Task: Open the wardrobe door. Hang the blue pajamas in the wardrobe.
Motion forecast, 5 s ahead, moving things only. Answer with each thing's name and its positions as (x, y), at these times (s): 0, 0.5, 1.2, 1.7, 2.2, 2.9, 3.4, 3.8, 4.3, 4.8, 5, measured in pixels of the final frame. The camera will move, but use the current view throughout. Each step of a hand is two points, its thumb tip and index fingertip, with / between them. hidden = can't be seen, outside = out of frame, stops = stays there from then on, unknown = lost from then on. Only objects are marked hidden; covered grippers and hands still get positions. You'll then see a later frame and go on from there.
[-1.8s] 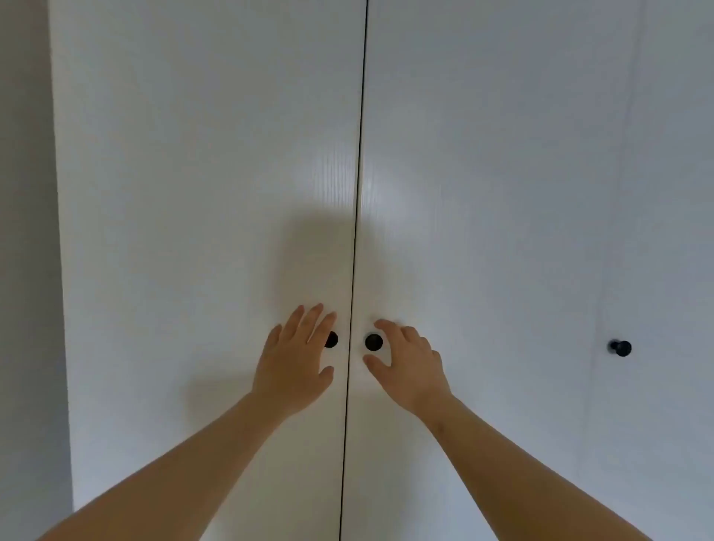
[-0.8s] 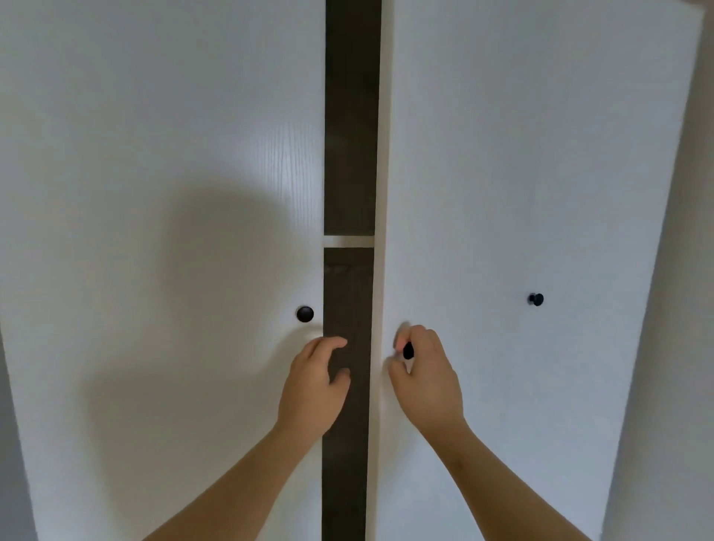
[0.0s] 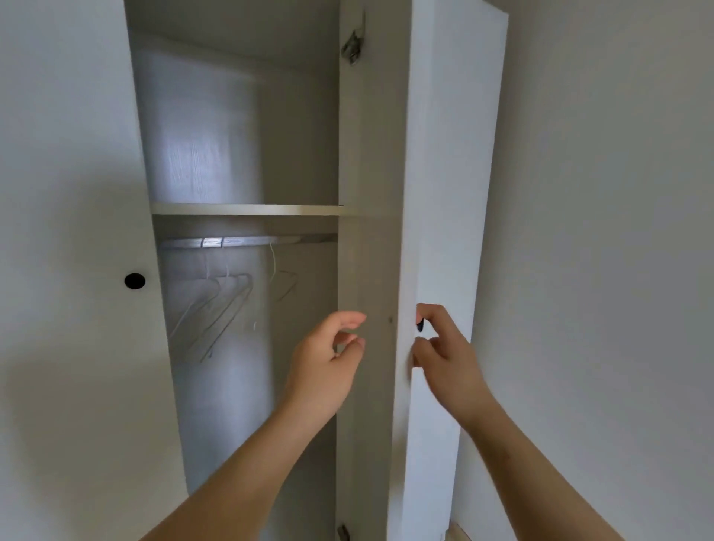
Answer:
white wardrobe door with black knob: (388, 268) (435, 270) (467, 253) stops
white wardrobe door with black knob: (73, 268) (73, 268) (73, 268) (73, 268) outside hidden hidden hidden hidden hidden hidden
left hand: (358, 335)/(370, 318) (447, 345)/(456, 324) (218, 325)/(216, 296) (132, 304)/(123, 272) (127, 293)/(126, 285) outside unknown
right hand: (420, 343)/(405, 325) (508, 342)/(505, 303) (285, 340)/(278, 324) (182, 336)/(180, 321) (178, 338)/(174, 323) outside outside outside outside unknown

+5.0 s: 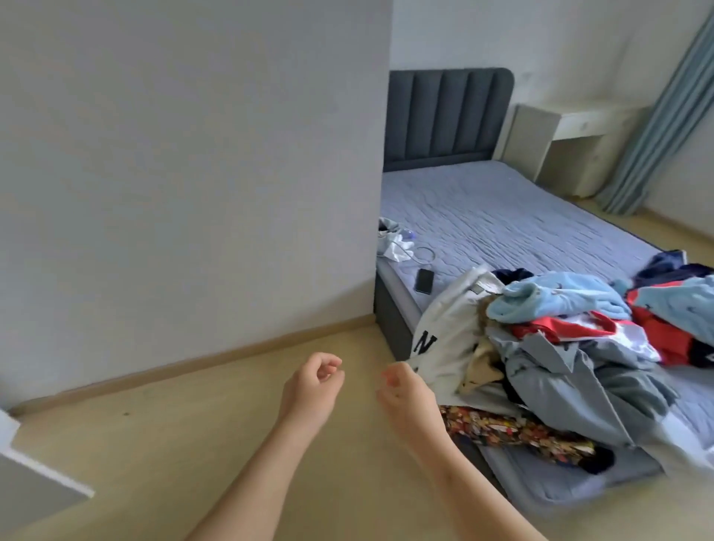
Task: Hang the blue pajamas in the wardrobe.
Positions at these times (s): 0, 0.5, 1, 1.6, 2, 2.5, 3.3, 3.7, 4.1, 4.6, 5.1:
light blue fleece pajama top: (558, 298) (558, 298) (558, 298) (558, 298) (572, 298) (567, 305) (627, 275) (648, 216) (613, 257) (587, 291) (555, 138)
left hand: (341, 370)/(342, 365) (475, 350)/(481, 348) (516, 300)/(520, 301) (546, 310)/(552, 312) (557, 310)/(531, 294) (559, 329)/(556, 325) (663, 224)/(649, 210) outside (648, 199)/(613, 175) (601, 196)/(618, 200) (606, 37)/(618, 28)
right hand: (380, 385)/(378, 371) (514, 383)/(512, 375) (557, 326)/(556, 324) (613, 334)/(606, 330) (632, 348)/(622, 347) (634, 343)/(625, 340) (623, 253)/(643, 238) outside outside (661, 218)/(661, 214) (686, 53)/(693, 42)

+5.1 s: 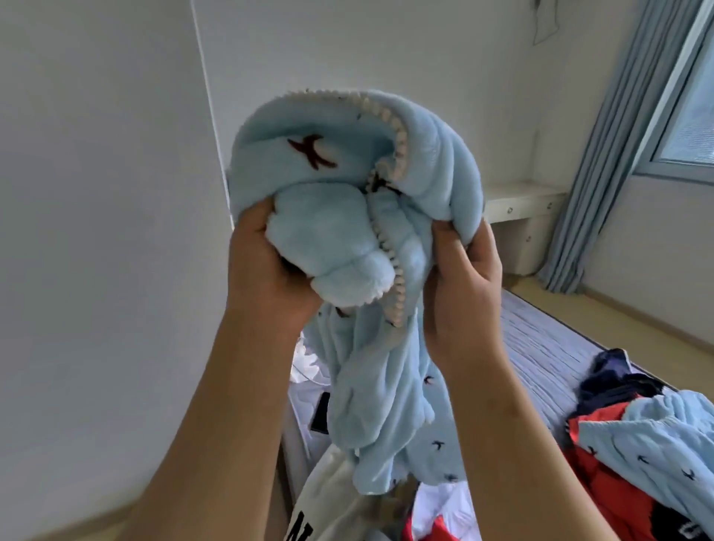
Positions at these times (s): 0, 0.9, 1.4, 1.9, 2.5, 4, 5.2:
left hand: (290, 186)/(323, 168) outside unknown
right hand: (431, 215)/(427, 201) outside unknown

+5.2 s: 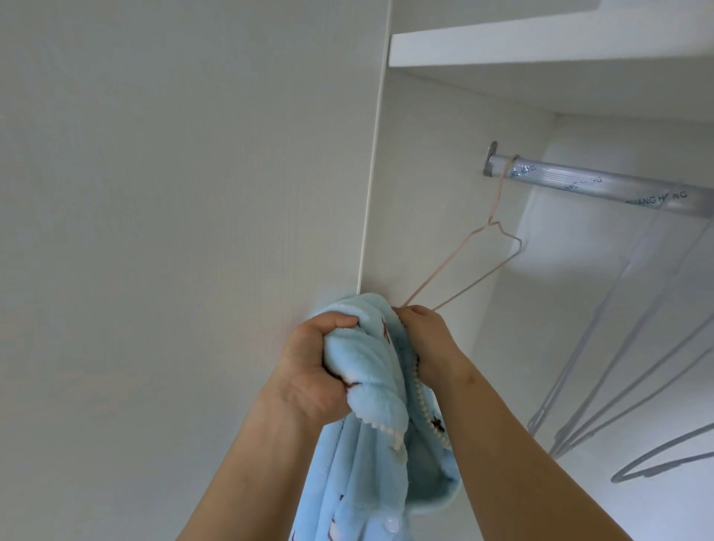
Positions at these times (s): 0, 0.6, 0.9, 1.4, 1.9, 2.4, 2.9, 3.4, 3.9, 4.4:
light blue fleece pajama top: (368, 424) (367, 444) (348, 469) outside outside hidden hidden outside outside outside
pink wire hanger: (469, 257) (483, 262) (479, 260) (475, 355) (603, 500) outside hidden hidden outside outside
left hand: (370, 319)/(388, 322) (357, 333)/(383, 343) (336, 338)/(368, 348) (257, 429)/(263, 455) outside unknown
right hand: (389, 310)/(386, 313) (437, 323)/(432, 311) (440, 342)/(430, 327) outside unknown

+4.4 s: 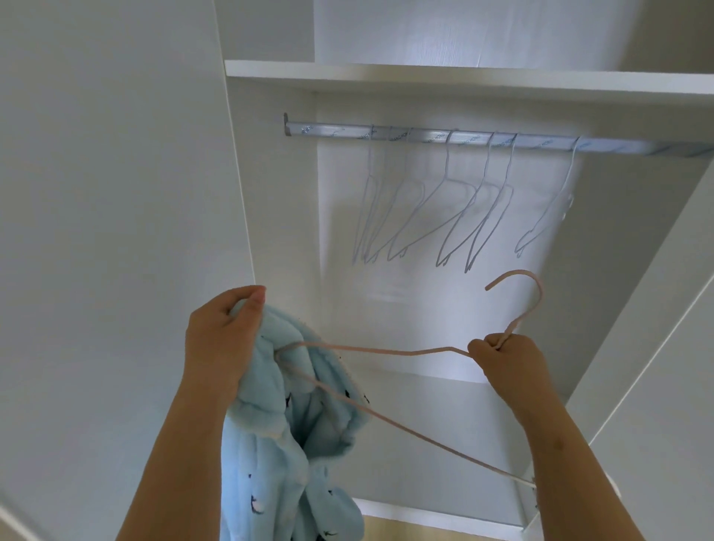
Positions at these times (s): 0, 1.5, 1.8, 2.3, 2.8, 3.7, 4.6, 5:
light blue fleece pajama top: (288, 435) (327, 408) (316, 410) (310, 439) (330, 447) (381, 454) (385, 441) (393, 442)
pink wire hanger: (430, 385) (384, 307) (390, 295) (317, 345) (322, 358) (408, 378) (397, 332) (395, 369)
left hand: (256, 289)/(265, 282) (328, 286)/(322, 265) (339, 278)/(332, 270) (270, 331)/(275, 303) (290, 328)/(282, 308) (401, 359)/(393, 349) (404, 335)/(401, 318) (336, 316)/(337, 288)
right hand: (477, 350)/(499, 362) (492, 349)/(490, 372) (394, 400)/(406, 399) (430, 372)/(414, 380) (497, 350)/(443, 357) (515, 343)/(522, 351) (401, 369)/(401, 342) (422, 364)/(435, 367)

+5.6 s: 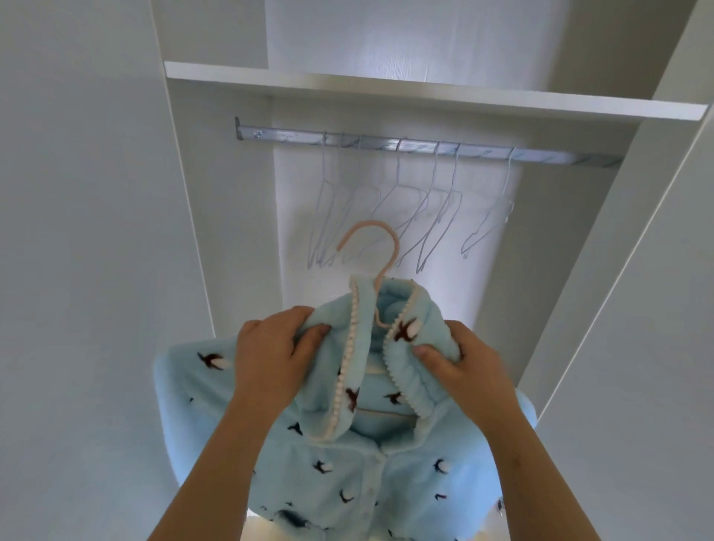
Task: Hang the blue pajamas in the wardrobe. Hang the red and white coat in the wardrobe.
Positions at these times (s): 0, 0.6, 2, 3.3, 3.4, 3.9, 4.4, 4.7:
light blue fleece pajama top: (346, 429) (355, 436) (272, 263) (259, 278) (259, 278) (259, 278) (259, 278) hidden
pink wire hanger: (377, 340) (347, 350) (240, 118) (277, 167) (277, 167) hidden hidden hidden
left hand: (320, 316)/(316, 319) (278, 334)/(281, 324) (221, 189)/(226, 184) (346, 380)/(353, 379) (362, 410)/(369, 409) outside outside unknown
right hand: (413, 340)/(423, 337) (385, 357)/(381, 379) (249, 178)/(241, 174) (372, 383)/(366, 383) (390, 414)/(385, 415) outside outside unknown

